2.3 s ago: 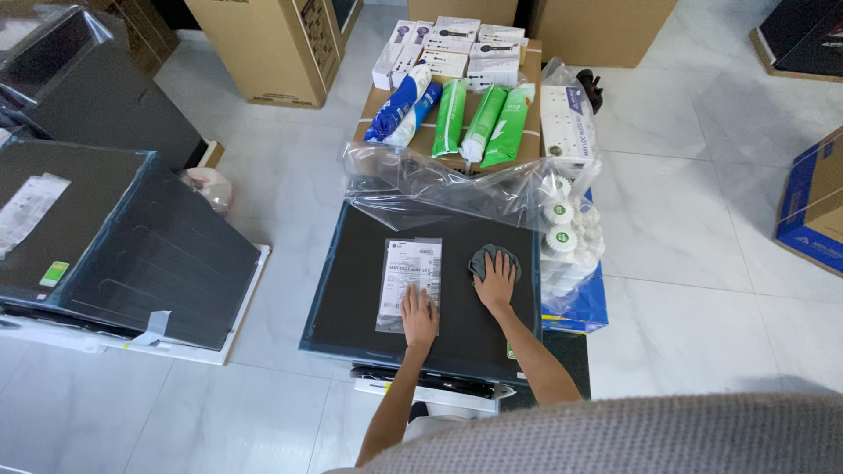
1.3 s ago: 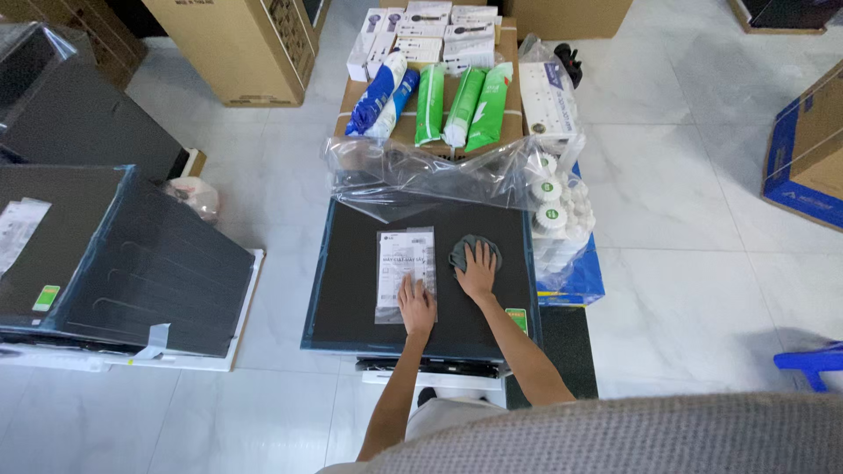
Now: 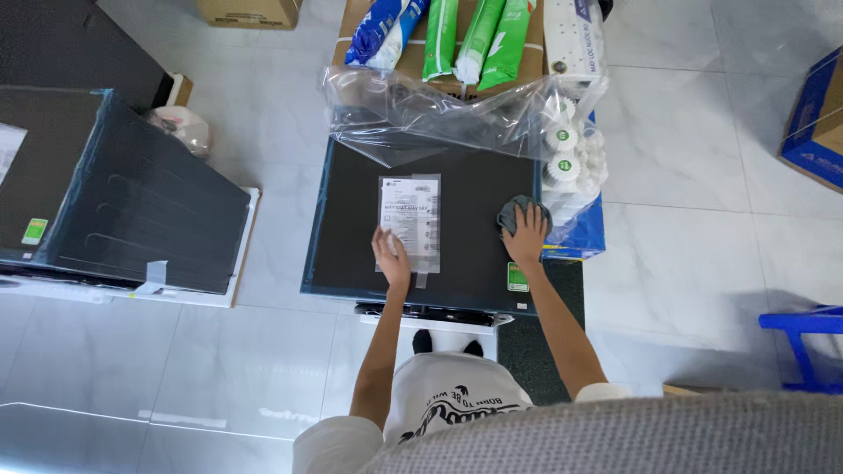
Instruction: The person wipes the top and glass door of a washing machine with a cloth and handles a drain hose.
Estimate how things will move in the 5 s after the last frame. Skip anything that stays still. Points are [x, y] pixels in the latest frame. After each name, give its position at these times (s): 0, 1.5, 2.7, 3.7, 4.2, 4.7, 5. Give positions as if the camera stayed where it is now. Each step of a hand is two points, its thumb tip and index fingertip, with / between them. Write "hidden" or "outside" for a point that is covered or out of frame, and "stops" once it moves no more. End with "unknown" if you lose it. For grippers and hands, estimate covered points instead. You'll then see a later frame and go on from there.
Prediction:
gray cleaning cloth: [524, 215] [511, 226] [520, 247] [551, 345] [537, 370] [511, 308] [512, 315]
left hand: [398, 234]/[393, 227] [357, 210]/[352, 203] [463, 323]/[461, 291] [499, 348]/[501, 333] [503, 338]/[497, 318] [503, 340]/[493, 328] [508, 341]/[497, 325]
right hand: [501, 225]/[517, 198] [491, 235]/[510, 212] [498, 254]/[516, 230] [559, 344]/[560, 338] [537, 364]/[537, 365] [504, 301]/[507, 310] [507, 307]/[505, 311]

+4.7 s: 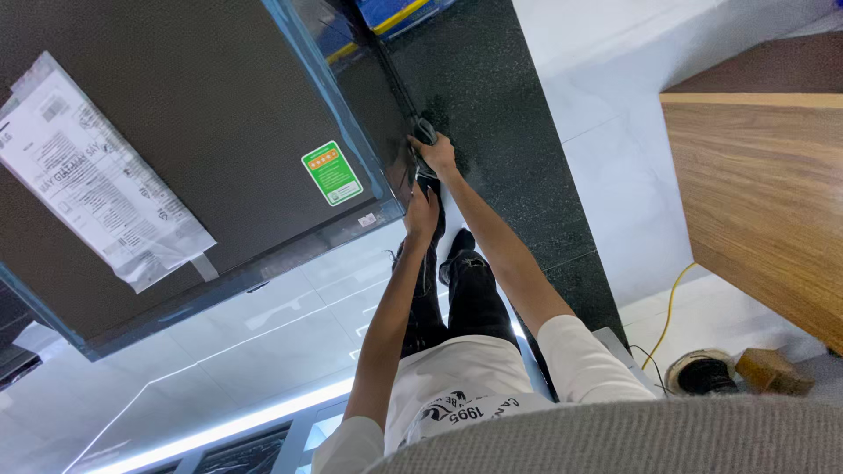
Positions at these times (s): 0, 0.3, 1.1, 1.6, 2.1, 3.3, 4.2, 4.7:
gray cleaning cloth: [423, 140] [427, 150] [451, 197] [450, 200] [421, 192] [284, 325] [261, 326] [348, 320]
round black-rimmed glass washing machine door: hidden hidden hidden [316, 238] [314, 230] [263, 327] [248, 365] [298, 330]
left hand: [431, 190]/[414, 179] [436, 190]/[415, 174] [433, 201]/[429, 182] [395, 187]/[387, 197] [387, 205]/[371, 202] [290, 389]/[294, 371] [268, 398]/[267, 381] [347, 362]/[336, 347]
right hand: [407, 139]/[421, 142] [415, 145]/[419, 147] [435, 197]/[437, 194] [443, 193]/[448, 187] [422, 199]/[427, 180] [276, 343]/[285, 315] [257, 338]/[255, 310] [339, 330]/[351, 328]

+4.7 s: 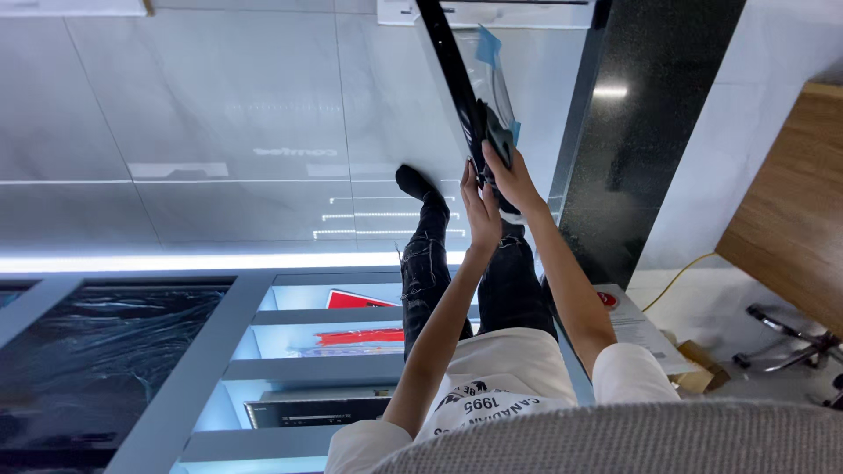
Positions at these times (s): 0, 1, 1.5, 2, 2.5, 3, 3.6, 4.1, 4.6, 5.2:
gray cleaning cloth: [497, 138] [437, 5] [421, 187] [365, 170] [388, 54] [414, 105] [420, 125] [402, 76] [409, 84] [360, 200]
round black-rimmed glass washing machine door: [474, 105] [445, 100] [405, 104] [379, 96] [366, 84] [378, 83] [404, 101] [395, 85] [395, 82] [396, 95]
left hand: [486, 186]/[470, 164] [448, 218]/[451, 185] [385, 201]/[385, 184] [323, 192]/[337, 159] [313, 147]/[325, 117] [346, 111]/[334, 63] [384, 124]/[366, 81] [378, 118]/[371, 84] [376, 117]/[377, 88] [371, 110]/[372, 88]
right hand: [487, 144]/[484, 154] outside/[429, 6] [411, 192]/[423, 175] [363, 172]/[375, 155] [378, 59]/[388, 47] [403, 103]/[409, 102] [392, 131]/[421, 96] [403, 85]/[415, 62] [401, 74]/[392, 86] [342, 200]/[347, 193]

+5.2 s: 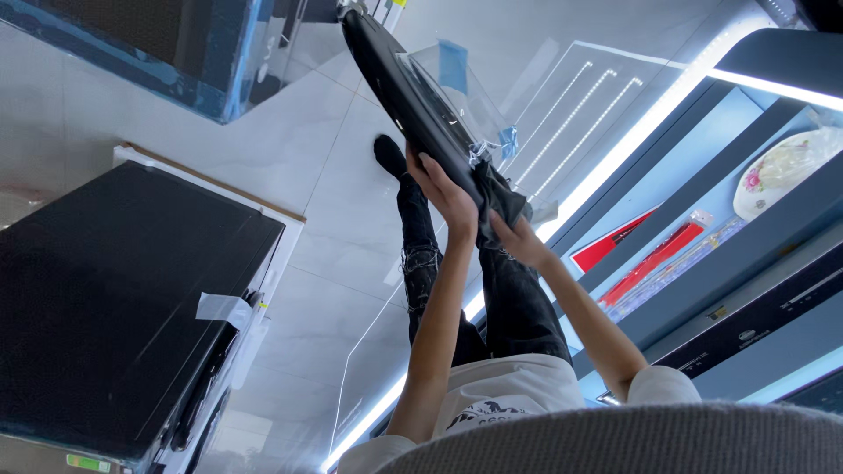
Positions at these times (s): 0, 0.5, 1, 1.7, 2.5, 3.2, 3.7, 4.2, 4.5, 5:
gray cleaning cloth: [501, 200] [440, 198] [383, 66] [452, 212] [398, 158] [477, 203] [424, 133] [444, 209] [419, 136] [449, 142]
round black-rimmed glass washing machine door: [428, 118] [408, 135] [395, 152] [402, 142] [390, 131] [420, 120] [407, 127] stops
left hand: [425, 157]/[411, 134] [405, 182]/[386, 150] [385, 196]/[382, 161] [385, 200]/[392, 172] [407, 227]/[393, 189] [430, 203]/[430, 169] [425, 213]/[416, 183] [425, 220]/[414, 191] [418, 218]/[414, 193] [413, 224]/[406, 202]
right hand: [488, 218]/[486, 206] [428, 212]/[427, 177] [363, 62]/[368, 59] [446, 216]/[451, 196] [384, 180]/[387, 133] [469, 224]/[466, 185] [410, 154]/[405, 117] [432, 226]/[430, 188] [404, 153]/[399, 125] [453, 154]/[457, 131]

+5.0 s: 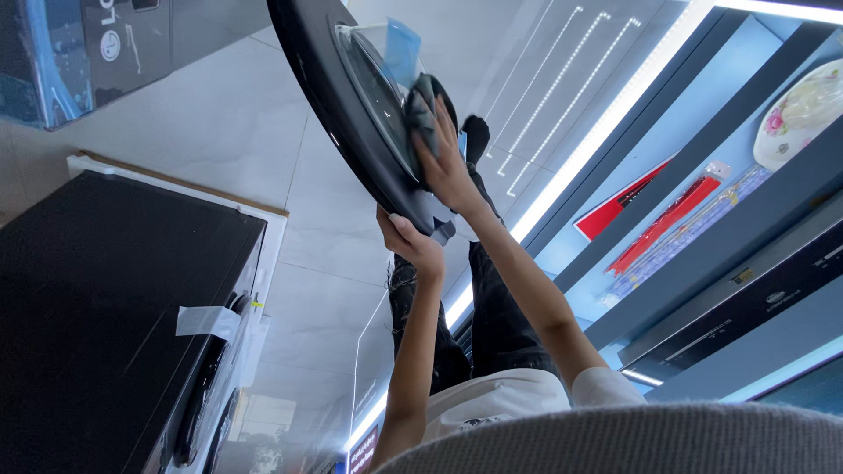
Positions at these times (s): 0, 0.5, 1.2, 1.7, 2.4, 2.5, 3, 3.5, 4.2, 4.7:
gray cleaning cloth: [428, 116] [433, 139] [418, 165] [340, 119] [353, 212] [354, 231] [323, 57] [427, 148] [457, 114] [410, 134]
round black-rimmed glass washing machine door: [369, 103] [368, 109] [345, 124] [332, 123] [328, 123] [332, 123] [374, 119] [384, 106] [383, 117] [369, 125]
left hand: [394, 217]/[386, 191] [386, 221]/[382, 195] [348, 234]/[349, 211] [336, 230]/[332, 208] [306, 233]/[313, 205] [316, 234]/[317, 200] [397, 214]/[385, 179] [414, 209]/[405, 176] [409, 212]/[405, 180] [384, 221]/[383, 192]
right hand: [433, 131]/[436, 102] [417, 162]/[425, 124] [416, 172]/[420, 145] [330, 145]/[328, 100] [348, 246]/[349, 198] [356, 269]/[343, 222] [299, 67]/[287, 17] [429, 172]/[412, 135] [470, 101]/[465, 80] [407, 158]/[397, 133]

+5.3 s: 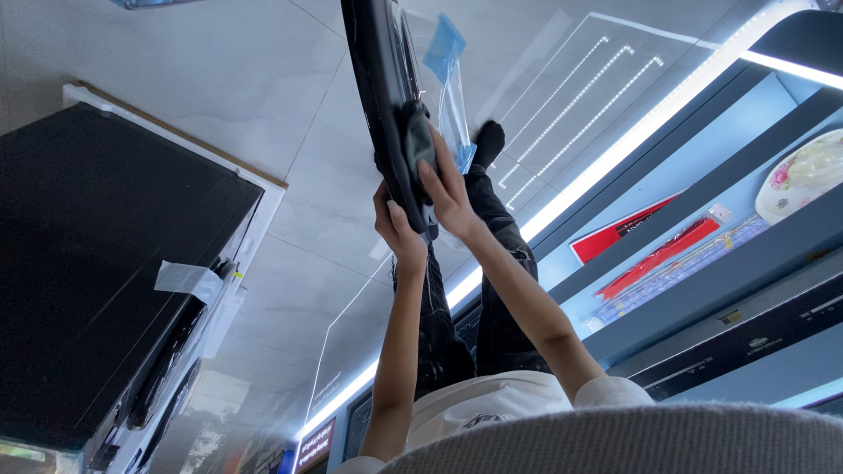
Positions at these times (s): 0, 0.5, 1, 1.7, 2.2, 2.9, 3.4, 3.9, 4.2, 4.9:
gray cleaning cloth: [418, 147] [395, 20] [429, 206] [409, 26] [405, 89] [434, 106] [419, 126] [411, 36] [405, 20] [442, 178]
round black-rimmed glass washing machine door: [398, 99] [422, 99] [399, 95] [383, 99] [386, 94] [370, 102] [377, 98] [388, 95] [394, 100] [393, 103]
left hand: [390, 206]/[394, 177] [431, 197]/[426, 165] [389, 214]/[392, 188] [381, 219]/[378, 202] [394, 216]/[390, 196] [365, 223]/[349, 196] [387, 221]/[367, 195] [409, 216]/[388, 187] [409, 213]/[387, 185] [412, 205]/[397, 195]
right hand: [426, 164]/[430, 118] [409, 50]/[395, 16] [424, 233]/[427, 197] outside [401, 123]/[404, 87] [442, 97]/[441, 90] [404, 154]/[417, 116] [398, 55]/[397, 23] [397, 22]/[395, 10] [448, 186]/[463, 167]

